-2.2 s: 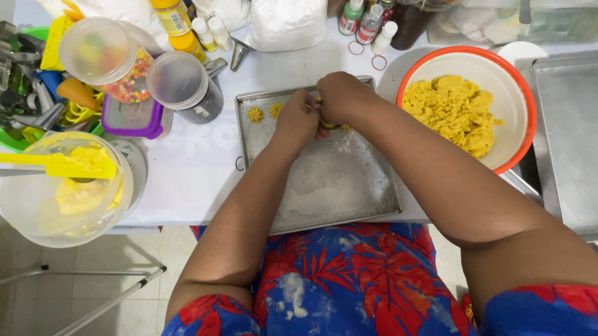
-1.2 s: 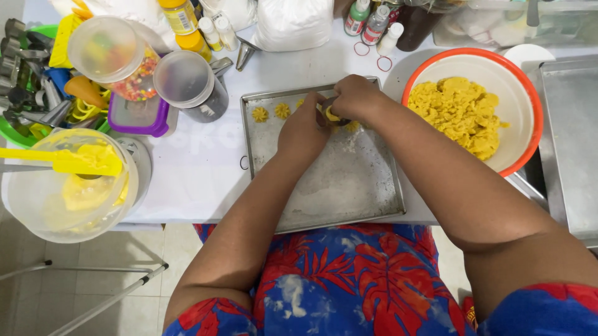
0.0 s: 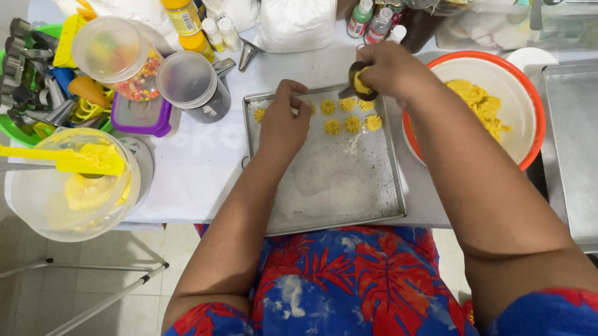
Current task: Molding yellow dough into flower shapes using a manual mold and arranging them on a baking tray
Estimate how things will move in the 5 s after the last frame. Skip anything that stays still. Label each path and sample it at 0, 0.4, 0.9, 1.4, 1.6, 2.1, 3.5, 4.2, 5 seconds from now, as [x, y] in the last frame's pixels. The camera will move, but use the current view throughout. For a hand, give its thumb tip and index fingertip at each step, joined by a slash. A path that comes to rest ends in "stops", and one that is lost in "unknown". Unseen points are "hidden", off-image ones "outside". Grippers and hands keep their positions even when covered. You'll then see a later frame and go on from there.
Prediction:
metal cone-shaped cookie mold: [360, 82] [354, 133] [348, 148] [336, 152] [337, 157] [339, 164] [336, 162] [337, 162] [340, 144]
lump of yellow dough: hidden hidden hidden hidden hidden hidden [427, 84] [411, 98] [388, 118]
left hand: [305, 104]/[305, 95] [331, 138]/[328, 114] [346, 143]/[356, 145] [326, 135]/[335, 141] [325, 138]/[335, 147] [325, 143]/[348, 158] [324, 141]/[343, 156] [324, 141]/[345, 156] [324, 124]/[348, 134]
right hand: [374, 80]/[368, 80] [365, 131]/[348, 107] [345, 150]/[342, 122] [348, 154]/[346, 126] [423, 104]/[412, 101] [416, 132]/[433, 94] [432, 88]/[427, 85] [427, 100]/[423, 93] [401, 115]/[395, 105]

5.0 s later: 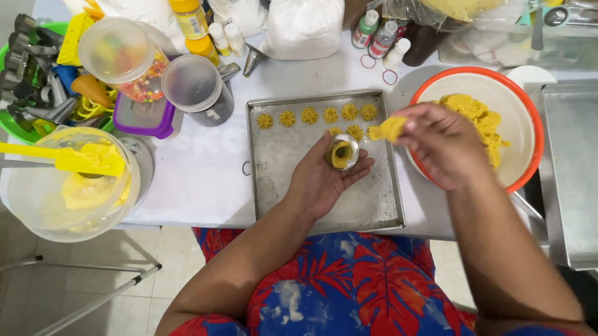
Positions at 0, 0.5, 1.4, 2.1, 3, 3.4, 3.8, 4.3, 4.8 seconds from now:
metal cone-shaped cookie mold: [343, 152] [335, 149] [325, 141] [324, 139] [329, 144] [334, 146] [326, 141] [321, 136] [326, 144]
lump of yellow dough: [392, 128] [336, 148] [324, 142] [323, 140] [331, 145] [332, 145] [326, 141] [319, 137] [324, 140]
left hand: [328, 132]/[351, 142] [319, 130]/[345, 138] [308, 125]/[330, 129] [303, 121]/[326, 127] [313, 124]/[339, 129] [319, 130]/[340, 134] [308, 124]/[332, 127] [300, 124]/[328, 120] [313, 123]/[341, 129]
right hand: [405, 126]/[399, 115] [349, 157]/[341, 143] [345, 159]/[324, 147] [354, 148]/[329, 138] [353, 134]/[341, 130] [335, 150]/[339, 140] [362, 139]/[342, 131] [347, 153]/[326, 135] [334, 152]/[316, 138]

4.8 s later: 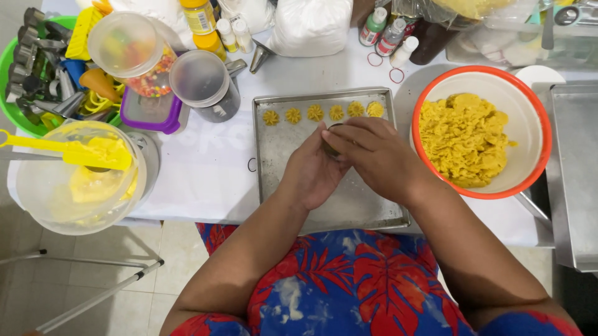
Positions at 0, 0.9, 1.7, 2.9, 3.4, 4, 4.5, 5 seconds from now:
metal cone-shaped cookie mold: [334, 143] [339, 146] [275, 111] [309, 125] [318, 117] [318, 121] [321, 124] [322, 124]
lump of yellow dough: [331, 139] [339, 144] [275, 112] [309, 123] hidden hidden hidden hidden
left hand: [321, 122]/[348, 128] [326, 127]/[343, 137] [252, 99]/[277, 93] [294, 108]/[312, 109] [314, 109]/[315, 107] [312, 110]/[312, 112] [320, 115]/[315, 115] [320, 113]/[315, 116]
right hand: [341, 151]/[324, 137] [343, 150]/[333, 153] [462, 116]/[465, 121] [384, 113]/[379, 102] [322, 116]/[323, 104] [317, 125]/[327, 111] [325, 129]/[329, 116] [326, 125]/[328, 117]

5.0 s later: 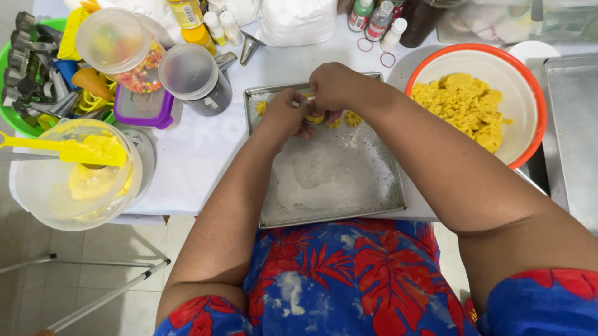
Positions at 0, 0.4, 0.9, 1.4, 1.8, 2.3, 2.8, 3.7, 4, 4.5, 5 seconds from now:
metal cone-shaped cookie mold: [314, 112] [315, 115] [314, 115] [313, 117] [312, 117] [311, 117] [311, 116] [315, 108] [366, 65] [495, 66] [373, 115]
left hand: [311, 101]/[306, 105] [309, 104]/[307, 104] [310, 102]/[307, 105] [307, 103]/[305, 104] [304, 104]/[304, 104] [303, 105]/[303, 105] [304, 107]/[306, 105] [292, 121]/[297, 107] [269, 114]/[279, 102] [278, 100]/[277, 111] [324, 112]/[330, 96]
right hand: [318, 114]/[319, 105] [320, 115]/[319, 109] [318, 106]/[320, 105] [317, 107]/[317, 104] [313, 108]/[315, 102] [311, 109]/[315, 101] [311, 106]/[310, 96] [323, 101]/[322, 103] [361, 54]/[360, 50] [496, 51]/[481, 56] [374, 116]/[385, 108]

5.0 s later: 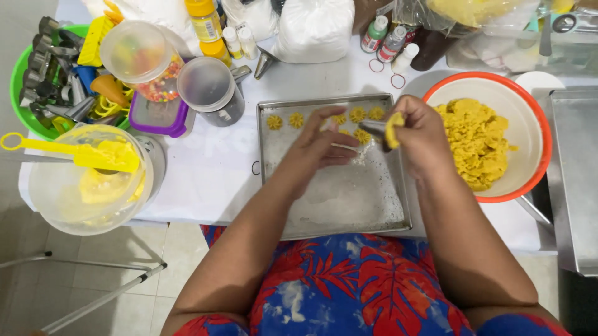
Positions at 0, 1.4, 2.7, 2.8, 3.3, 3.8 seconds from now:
metal cone-shaped cookie mold: [383, 131] [332, 126] [334, 125] [332, 126] [324, 123] [324, 125]
left hand: [337, 126]/[342, 110] [311, 113]/[335, 102] [307, 105]/[342, 103] [307, 105]/[343, 103] [300, 105]/[337, 117] [304, 108]/[335, 117]
right hand: [384, 131]/[395, 125] [367, 130]/[337, 112] [352, 128]/[318, 120] [350, 130]/[319, 125] [373, 129]/[335, 121] [365, 128]/[333, 122]

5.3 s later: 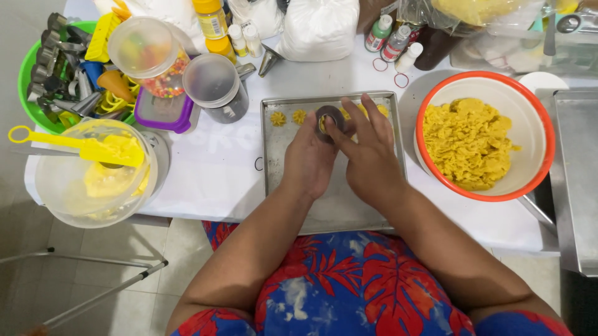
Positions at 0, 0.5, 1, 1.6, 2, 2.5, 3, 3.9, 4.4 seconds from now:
metal cone-shaped cookie mold: [329, 124] [332, 131] [332, 131] [330, 131] [326, 127] [303, 115] [304, 112] [336, 127] [339, 134]
small piece of yellow dough: hidden hidden hidden hidden hidden hidden hidden [414, 117] [337, 133]
left hand: [312, 114]/[340, 107] [315, 115]/[344, 119] [313, 113]/[343, 121] [315, 112]/[337, 120] [306, 109]/[347, 119] [280, 96]/[318, 112] [281, 95]/[321, 112] [319, 107]/[352, 123] [324, 116]/[348, 119]
right hand: [352, 142]/[326, 123] [353, 139]/[325, 126] [357, 140]/[324, 131] [351, 143]/[325, 126] [400, 112]/[402, 91] [451, 139]/[448, 118] [442, 149]/[439, 148] [422, 121]/[418, 104] [353, 138]/[337, 134]

